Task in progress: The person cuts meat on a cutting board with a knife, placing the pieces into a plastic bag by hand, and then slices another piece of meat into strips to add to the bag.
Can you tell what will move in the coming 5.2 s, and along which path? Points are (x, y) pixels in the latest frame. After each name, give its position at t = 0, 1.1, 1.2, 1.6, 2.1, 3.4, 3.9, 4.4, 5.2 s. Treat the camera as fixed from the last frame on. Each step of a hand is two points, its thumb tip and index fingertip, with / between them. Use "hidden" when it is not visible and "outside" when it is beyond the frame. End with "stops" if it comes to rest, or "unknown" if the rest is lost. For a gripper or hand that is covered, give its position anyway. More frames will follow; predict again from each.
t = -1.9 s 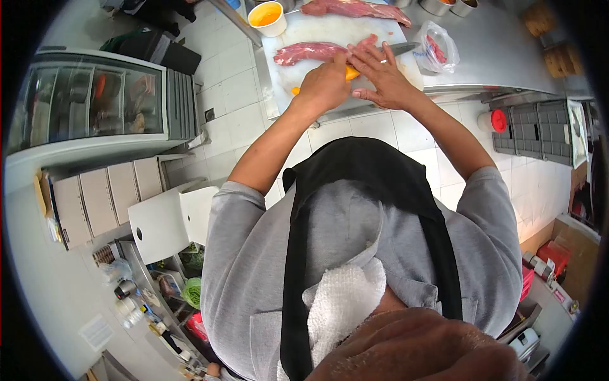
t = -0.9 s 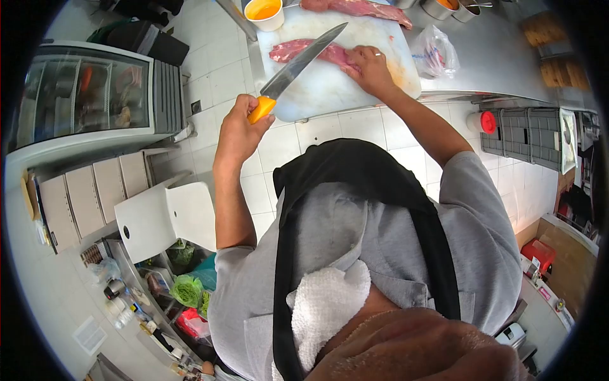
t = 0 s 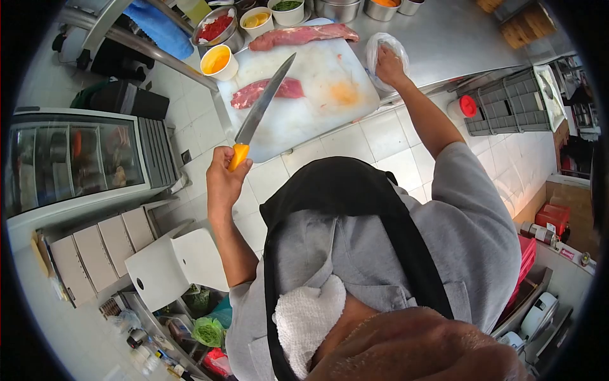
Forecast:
yellow-handled chef's knife: (252, 124) (258, 149) (262, 152) (277, 135) (288, 124) (255, 182) (264, 148) (278, 133) (251, 164)
shorter piece of raw tenderloin: (267, 91) (267, 91) (266, 96) (263, 94) (263, 95) (268, 96) (254, 96) (257, 97) (262, 97)
handful of raw meat strips: (385, 51) (389, 64) stops
left hand: (247, 161)/(233, 156) (256, 167)/(251, 150) (260, 169)/(256, 152) (277, 147)/(270, 133) (290, 135)/(282, 120) (257, 204)/(247, 185) (265, 163)/(258, 148) (282, 147)/(273, 131) (255, 185)/(245, 168)
right hand: (374, 56)/(378, 46) (303, 114)/(303, 85) (299, 99)/(300, 73) (288, 95)/(284, 73) (286, 96)/(282, 73) (294, 108)/(281, 83) (274, 103)/(268, 80) (273, 103)/(267, 81) (288, 103)/(278, 86)

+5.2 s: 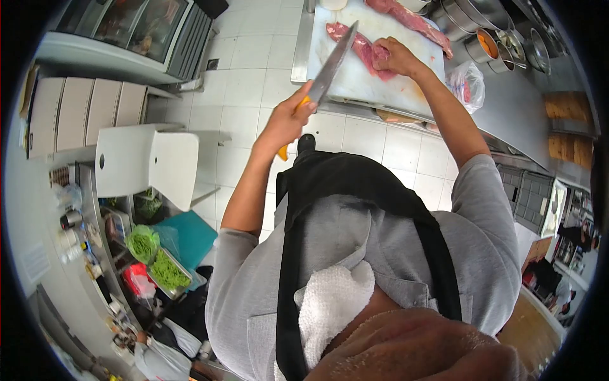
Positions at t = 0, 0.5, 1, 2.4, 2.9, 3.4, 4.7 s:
yellow-handled chef's knife: (322, 84) (348, 66) (378, 70) (394, 73) (399, 73) (403, 73) (408, 75)
raw meat portion cut into strips: (382, 57) (402, 75) (398, 73) (401, 78) (401, 79) (404, 80) (406, 73)
left hand: (315, 105)/(310, 85) (336, 80)/(338, 61) (354, 86)/(368, 70) (378, 87)/(389, 68) (384, 88)/(397, 70) (385, 91)/(392, 72) (388, 94)/(399, 72)
right hand: (376, 61)/(373, 43) (410, 69)/(419, 69) (403, 73)/(409, 67) (407, 76)/(412, 72) (408, 78)/(413, 74) (406, 81)/(412, 76) (413, 87)/(416, 83)

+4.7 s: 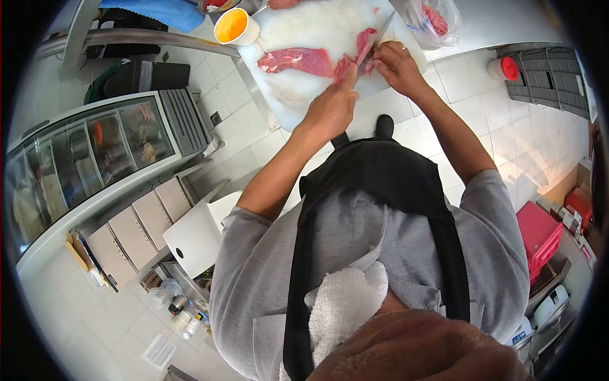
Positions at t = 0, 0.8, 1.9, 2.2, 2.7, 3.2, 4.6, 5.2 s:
yellow-handled chef's knife: (362, 59) (357, 51) (291, 158) (298, 160) (308, 142) (308, 133) (295, 135) (302, 121)
raw meat portion cut into strips: (361, 53) (360, 39) (328, 71) (343, 55) outside (423, 8) hidden hidden
left hand: (355, 95)/(350, 63) (358, 76)/(345, 44) (307, 194)/(287, 195) (315, 193)/(297, 196) (320, 183)/(303, 184) (319, 174)/(302, 174) (295, 152)/(287, 132) (300, 132)/(297, 112)
right hand: (377, 62)/(377, 56) (385, 59)/(384, 44) (326, 83)/(319, 56) (342, 58)/(340, 49) outside (416, 9)/(411, 2) (312, 62)/(312, 32) (308, 62)/(305, 35)

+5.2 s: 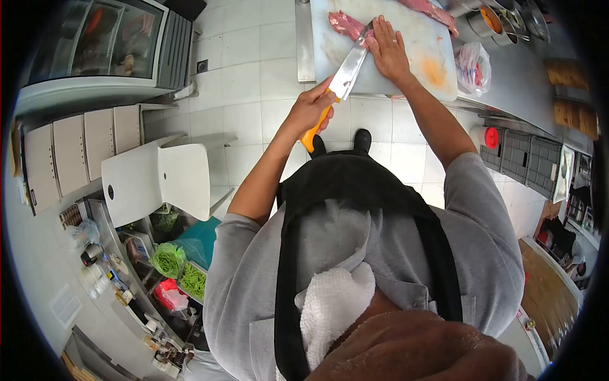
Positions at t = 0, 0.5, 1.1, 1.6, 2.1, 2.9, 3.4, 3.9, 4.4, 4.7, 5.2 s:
yellow-handled chef's knife: (343, 82) (349, 94) (325, 84) (344, 86) (311, 90) (334, 54) (384, 61) (395, 58) (405, 53) stops
raw meat portion cut into strips: hidden hidden hidden hidden (380, 47) (401, 63) (400, 63) (403, 65) stops
left hand: (337, 90)/(338, 73) (344, 105)/(343, 87) (320, 98)/(317, 79) (339, 103)/(338, 86) (310, 110)/(305, 88) (324, 79)/(319, 59) (367, 83)/(374, 62) (378, 78)/(386, 59) (388, 71)/(395, 52) (380, 74)/(387, 51) (385, 71)/(393, 50)
right hand: (370, 39)/(377, 19) (367, 38)/(377, 17) (360, 35)/(367, 12) (358, 35)/(364, 13) (366, 38)/(360, 18) (417, 59)/(435, 55) (403, 62)/(408, 54) (404, 62)/(410, 53) (402, 65)/(409, 56) (405, 67)/(413, 57) (410, 68)/(416, 58)

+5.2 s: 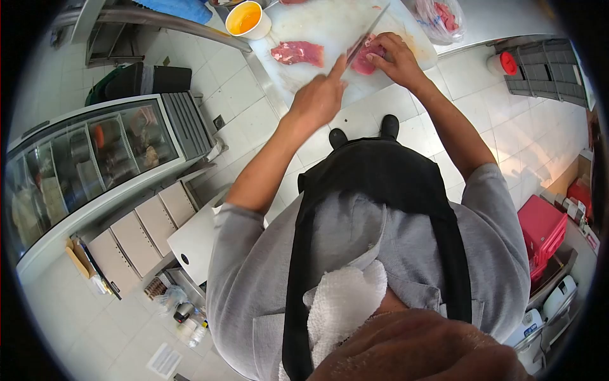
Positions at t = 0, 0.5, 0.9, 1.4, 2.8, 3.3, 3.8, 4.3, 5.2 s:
yellow-handled chef's knife: (351, 54) (355, 50) (363, 37) (350, 70) (368, 44) (368, 51) (366, 44) (370, 46) (366, 49)
raw meat portion cut into strips: (365, 57) (366, 55) (368, 60) (364, 64) (358, 57) (351, 55) (356, 53) (356, 52) (368, 40)
left hand: (343, 83)/(340, 56) (346, 81)/(344, 53) (357, 53)/(357, 27) (340, 105)/(339, 74) (361, 69)/(358, 44) (359, 85)/(355, 60) (361, 71)/(356, 43) (365, 74)/(361, 42) (362, 71)/(352, 38)
right hand: (371, 58)/(371, 44) (371, 57)/(375, 46) (371, 60)/(373, 48) (372, 59)/(372, 50) (372, 60)/(373, 52) (375, 60)/(375, 52) (379, 59)/(380, 49) (383, 61)/(385, 53) (396, 59)/(395, 40)

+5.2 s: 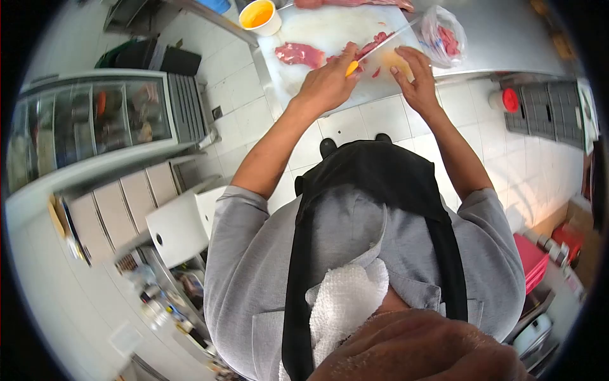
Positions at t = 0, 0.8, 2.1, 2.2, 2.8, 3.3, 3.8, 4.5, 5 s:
yellow-handled chef's knife: (364, 57) (271, 125) (322, 121) (324, 124) (327, 125) (343, 117) (301, 130) (321, 105) (332, 101)
raw meat portion cut into strips: (366, 50) (342, 62) (446, 43) hidden hidden hidden hidden hidden hidden
clear plastic bag: (442, 37) (442, 37) (442, 41) (450, 40) (446, 36) (442, 16) (440, 32) (456, 30) (451, 23)
left hand: (356, 77)/(353, 45) (280, 170)/(252, 157) (329, 168)/(310, 157) (332, 168)/(313, 157) (333, 174)/(316, 162) (344, 163)/(327, 151) (311, 170)/(294, 160) (325, 145)/(310, 135) (334, 141)/(320, 130)
right hand: (391, 71)/(393, 53) (336, 71)/(333, 35) (444, 24)/(437, 16) (430, 44)/(423, 35) (439, 35)/(434, 30) outside (452, 31)/(466, 31) (451, 35)/(444, 34) (471, 37)/(466, 40)

